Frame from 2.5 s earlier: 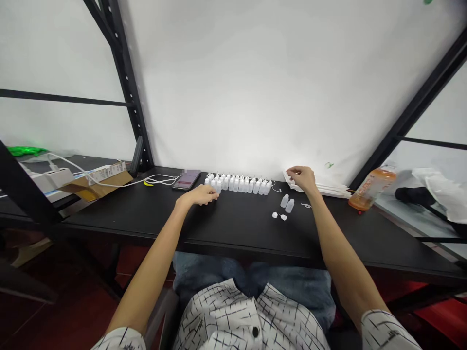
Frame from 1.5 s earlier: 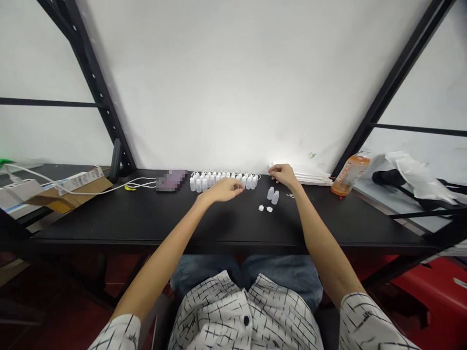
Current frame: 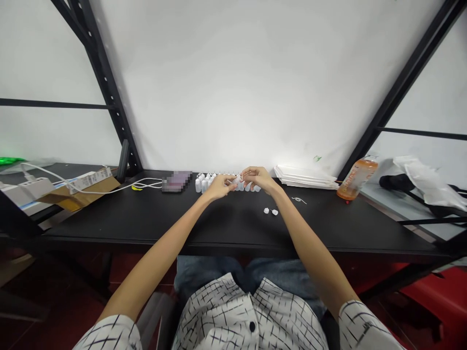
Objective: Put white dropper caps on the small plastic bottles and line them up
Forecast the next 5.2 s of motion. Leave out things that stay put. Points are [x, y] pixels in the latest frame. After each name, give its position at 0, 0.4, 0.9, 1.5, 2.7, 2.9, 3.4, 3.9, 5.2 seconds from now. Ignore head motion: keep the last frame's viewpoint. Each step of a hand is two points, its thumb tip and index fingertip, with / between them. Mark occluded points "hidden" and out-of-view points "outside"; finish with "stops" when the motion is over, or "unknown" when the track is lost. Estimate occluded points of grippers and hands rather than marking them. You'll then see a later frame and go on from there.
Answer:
left hand: [239, 185]/[240, 180] [238, 187]/[241, 183] [241, 185]/[244, 181] [242, 179]/[244, 176] [237, 172]/[235, 182] [237, 174]/[234, 184] [241, 177]/[237, 187] [236, 180]/[235, 188] [235, 178]/[233, 187]
right hand: [241, 180]/[242, 176] [241, 181]/[241, 178] [240, 180]/[240, 180] [240, 182]/[241, 181] [237, 189]/[237, 185] [236, 189]/[237, 187] [237, 190]/[237, 188] [236, 191]/[237, 189] [233, 190]/[236, 190]

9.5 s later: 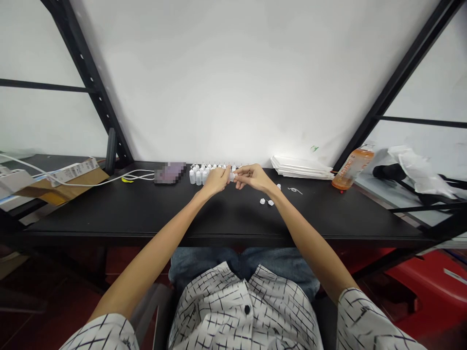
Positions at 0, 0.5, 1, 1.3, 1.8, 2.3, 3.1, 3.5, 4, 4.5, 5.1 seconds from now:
white dropper cap: [262, 201] [262, 201] [262, 201] [262, 201] [262, 201] [262, 201] [248, 194] [239, 180] stops
short white string: hidden hidden [237, 168] [237, 167] [235, 168] [232, 176] [227, 190] hidden hidden hidden hidden
left hand: [231, 165]/[227, 184] [240, 165]/[235, 178] [234, 162]/[235, 170] [236, 162]/[232, 168] [235, 169]/[228, 168] [237, 172]/[227, 179] [241, 183]/[232, 183] [239, 187]/[238, 185] [234, 188]/[239, 182] stops
right hand: [231, 179]/[231, 178] [238, 171]/[237, 170] [239, 169]/[241, 170] [243, 164]/[244, 168] [251, 174]/[253, 177] [259, 199]/[261, 197] [249, 197]/[247, 198] [240, 181]/[237, 179] [238, 183]/[234, 180] [235, 182]/[237, 186] [233, 182]/[235, 182]

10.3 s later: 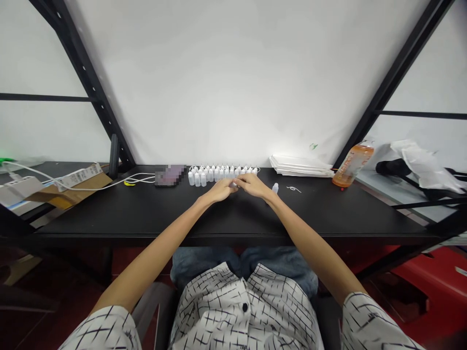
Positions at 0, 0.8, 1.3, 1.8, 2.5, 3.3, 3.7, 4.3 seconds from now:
white dropper cap: [236, 183] hidden hidden [231, 172] [236, 171] stops
left hand: [237, 188]/[238, 188] [231, 175]/[227, 177] [235, 174]/[229, 177] [235, 173]/[230, 174] [240, 173]/[235, 180] stops
right hand: [233, 179]/[241, 188] [226, 187]/[228, 188] [226, 186]/[229, 189] [232, 173]/[236, 175] [237, 170]/[238, 170] stops

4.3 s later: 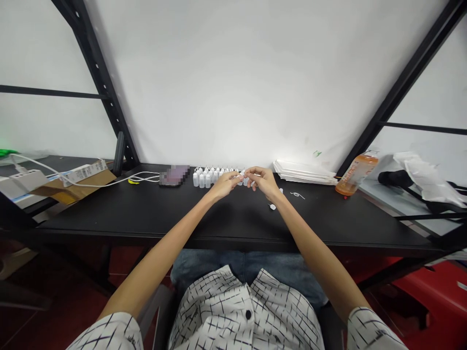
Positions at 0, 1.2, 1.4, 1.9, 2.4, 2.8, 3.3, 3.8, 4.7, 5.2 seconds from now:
small translucent plastic bottle: [239, 178] [238, 179] [238, 179] [239, 179] [240, 183] [239, 184] [236, 180] [236, 180] [218, 183] [217, 183]
white dropper cap: [242, 174] [242, 176] [242, 176] [242, 176] [243, 180] [242, 181] [239, 177] [239, 174] [218, 176] [217, 176]
left hand: [245, 177]/[241, 183] [245, 177]/[241, 184] [246, 177]/[240, 184] [244, 178]/[239, 186] [246, 181]/[239, 190] [247, 183]/[240, 192] [239, 168]/[239, 180] [238, 167]/[240, 178] [190, 159]/[195, 163] [192, 162]/[196, 165]
right hand: [244, 174]/[245, 175] [244, 174]/[245, 175] [244, 175]/[245, 176] [243, 176]/[243, 178] [241, 180]/[244, 182] [240, 182]/[244, 185] [240, 177]/[240, 179] [240, 174]/[239, 176] [220, 173]/[218, 176] [218, 172]/[217, 175]

